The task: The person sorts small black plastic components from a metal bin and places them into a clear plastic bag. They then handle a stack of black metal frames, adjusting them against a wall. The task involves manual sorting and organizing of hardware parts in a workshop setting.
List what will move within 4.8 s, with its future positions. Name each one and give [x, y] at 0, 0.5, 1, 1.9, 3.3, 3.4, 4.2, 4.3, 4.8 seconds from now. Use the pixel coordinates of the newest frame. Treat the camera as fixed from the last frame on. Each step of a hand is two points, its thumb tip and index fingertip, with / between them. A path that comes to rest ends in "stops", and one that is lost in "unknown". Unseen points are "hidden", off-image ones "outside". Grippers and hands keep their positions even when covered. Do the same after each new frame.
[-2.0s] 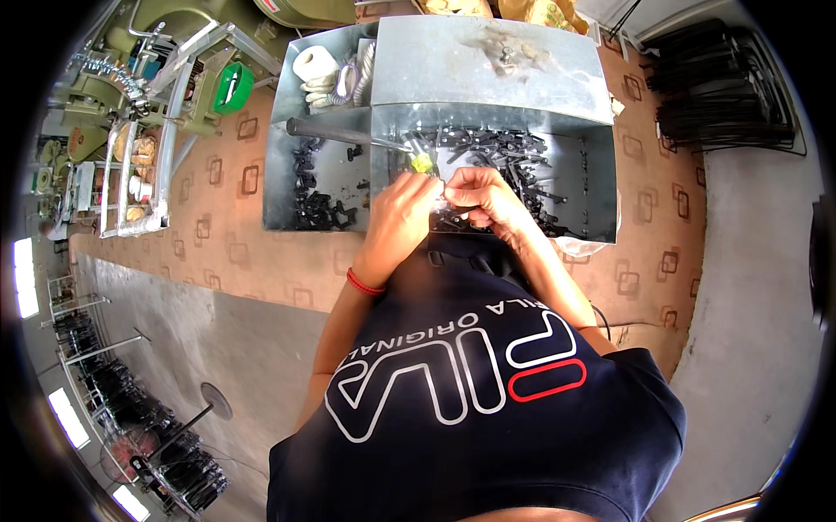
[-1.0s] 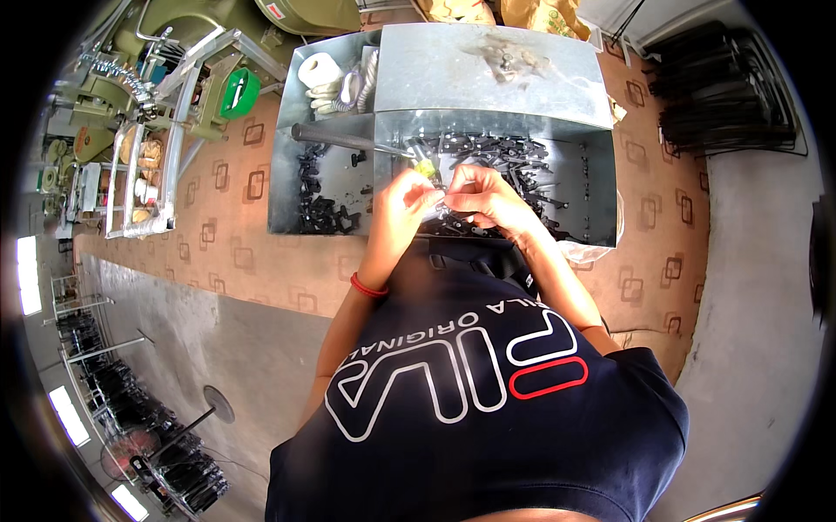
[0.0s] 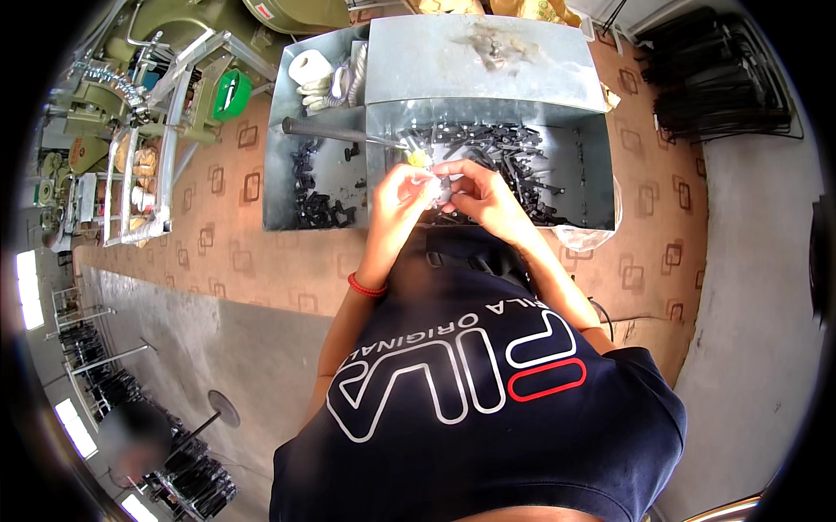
small clear plastic bag: [439, 191] [430, 207] [432, 189] [431, 187] [434, 189] [439, 194] [432, 193] stops
small black component: [451, 177] [440, 200] [442, 176] hidden hidden hidden [441, 179] stops
left hand: [432, 185]/[430, 179] [417, 196]/[419, 196] [428, 183]/[423, 187] [418, 177]/[424, 184] [430, 181]/[424, 189] [430, 183]/[423, 189] [418, 178]/[426, 183] stops
right hand: [459, 202]/[438, 176] [445, 207]/[431, 189] [435, 184]/[448, 189] [460, 184]/[441, 161] [437, 179]/[448, 199] [439, 179]/[444, 202] [442, 189]/[440, 175] stops

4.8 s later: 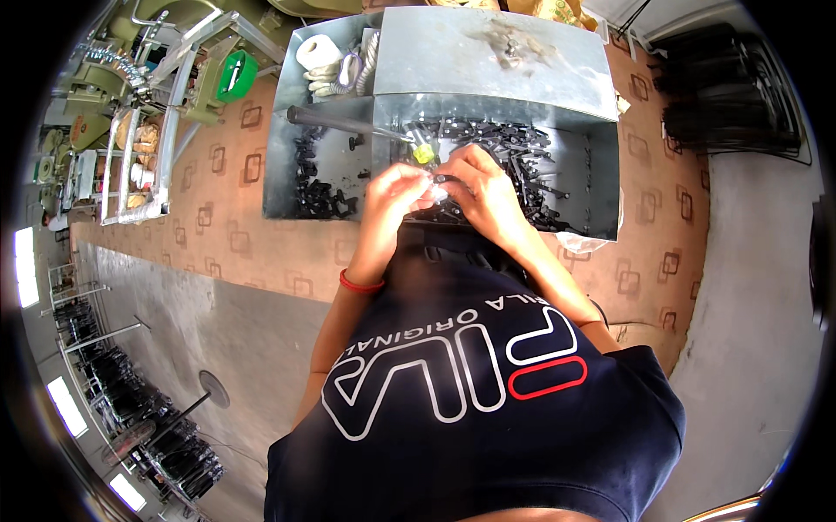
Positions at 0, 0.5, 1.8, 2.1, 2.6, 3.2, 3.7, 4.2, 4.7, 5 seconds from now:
small clear plastic bag: [436, 191] [425, 197] [520, 177] [532, 179] [558, 175] [543, 177] [540, 165] [547, 155] [547, 166] [550, 171]
left hand: [422, 178]/[427, 179] [418, 201]/[419, 203] [516, 174]/[518, 178] [520, 166]/[521, 171] [550, 168]/[547, 173] [533, 166]/[530, 175] [524, 152]/[531, 159] [537, 161]/[534, 143] [542, 174]/[535, 152] [548, 182]/[548, 164]
right hand: [449, 185]/[445, 171] [434, 208]/[433, 193] [529, 188]/[534, 174] [535, 178]/[543, 173] [561, 170]/[568, 187] [548, 161]/[550, 180] [562, 167]/[549, 172] [561, 164]/[553, 163] [580, 162]/[559, 152] [567, 165]/[552, 183]

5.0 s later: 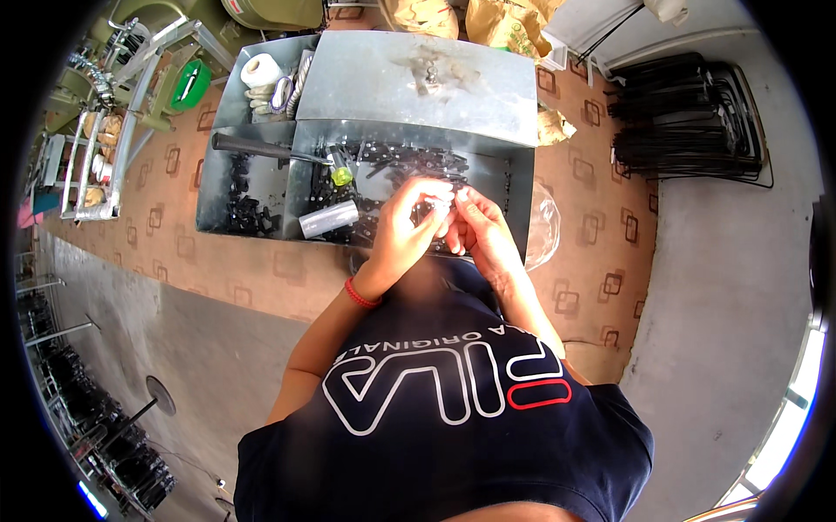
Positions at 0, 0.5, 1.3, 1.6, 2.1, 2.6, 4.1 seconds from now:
small clear plastic bag: [447, 197] [450, 200] [448, 203] [447, 200] [452, 197] [453, 213] [440, 223]
small black component: hidden hidden [474, 201] [475, 196] [478, 195] [472, 207] [453, 215]
left hand: [444, 208]/[444, 191] [440, 200]/[438, 195] [432, 204]/[441, 203] [427, 205]/[445, 207] [433, 218]/[454, 194] [443, 213]/[444, 208] [435, 215]/[434, 219]
right hand: [465, 192]/[450, 209] [462, 193]/[455, 199] [462, 210]/[465, 198] [461, 205]/[464, 192] [464, 207]/[467, 203] [460, 216]/[465, 215] [450, 225]/[449, 216]

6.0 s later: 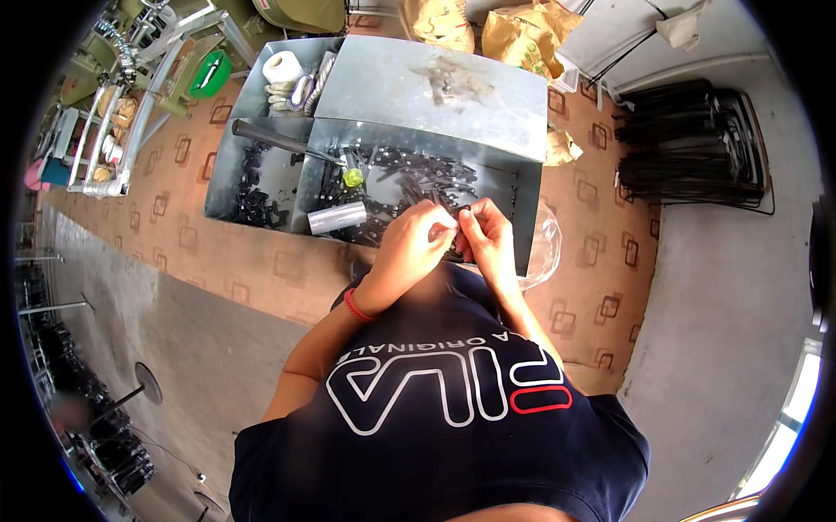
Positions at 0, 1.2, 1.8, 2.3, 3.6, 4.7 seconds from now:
small clear plastic bag: [455, 222] [448, 215] [434, 215] [435, 205] [458, 224] [399, 226]
left hand: [449, 230]/[445, 224] [451, 219]/[452, 211] [442, 214]/[437, 210] [438, 202]/[435, 205] [451, 221]/[451, 224] [384, 216]/[391, 219]
right hand: [462, 212]/[464, 222] [462, 213]/[461, 215] [447, 211]/[439, 219] [456, 220]/[453, 213] [467, 229]/[463, 225] [462, 236]/[456, 234]

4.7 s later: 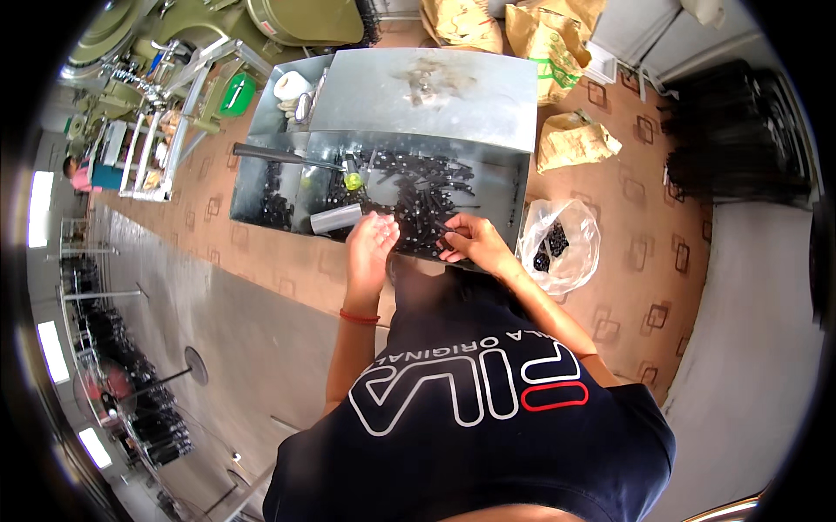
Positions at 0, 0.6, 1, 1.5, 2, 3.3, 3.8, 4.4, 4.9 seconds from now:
small clear plastic bag: [384, 226] [374, 260] [322, 268] [319, 270] [369, 208] hidden hidden hidden hidden
left hand: [369, 217]/[377, 219] [372, 260]/[378, 255] [324, 266]/[328, 258] [319, 271]/[326, 263] [369, 206]/[367, 203] unknown
right hand: [448, 235]/[444, 233] [416, 243]/[415, 242] [334, 203]/[333, 203] [300, 227]/[293, 216] [429, 241]/[429, 216] unknown

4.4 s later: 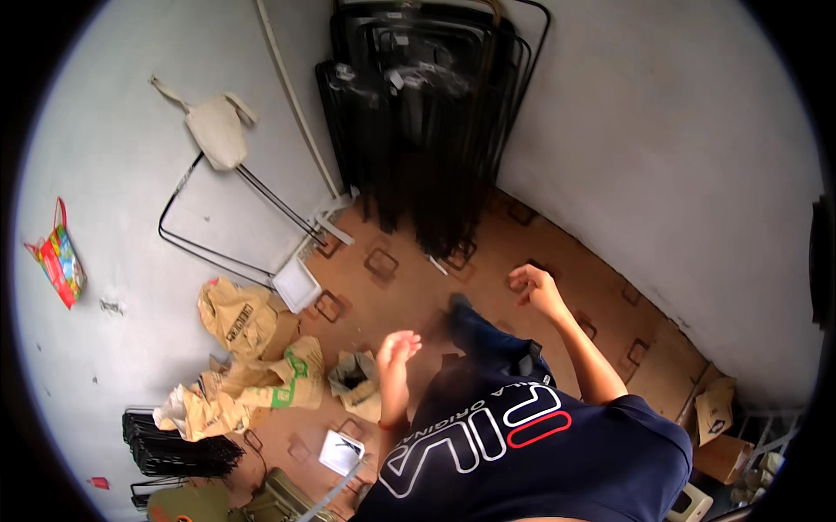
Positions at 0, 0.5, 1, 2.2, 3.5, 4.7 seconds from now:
labelled bundle of black metal frames: [355, 86] [355, 86] [355, 86] [331, 111] [347, 135] [335, 141]
left hand: [405, 339]/[411, 334] [345, 237]/[350, 235] [384, 113]/[386, 112] [355, 123]/[360, 119] [327, 121]/[339, 119] [307, 118]/[317, 118]
right hand: [529, 285]/[514, 276] [408, 167]/[400, 163] [419, 161]/[416, 161] [358, 139]/[367, 133] [389, 164]/[395, 160] [370, 150]/[376, 151]

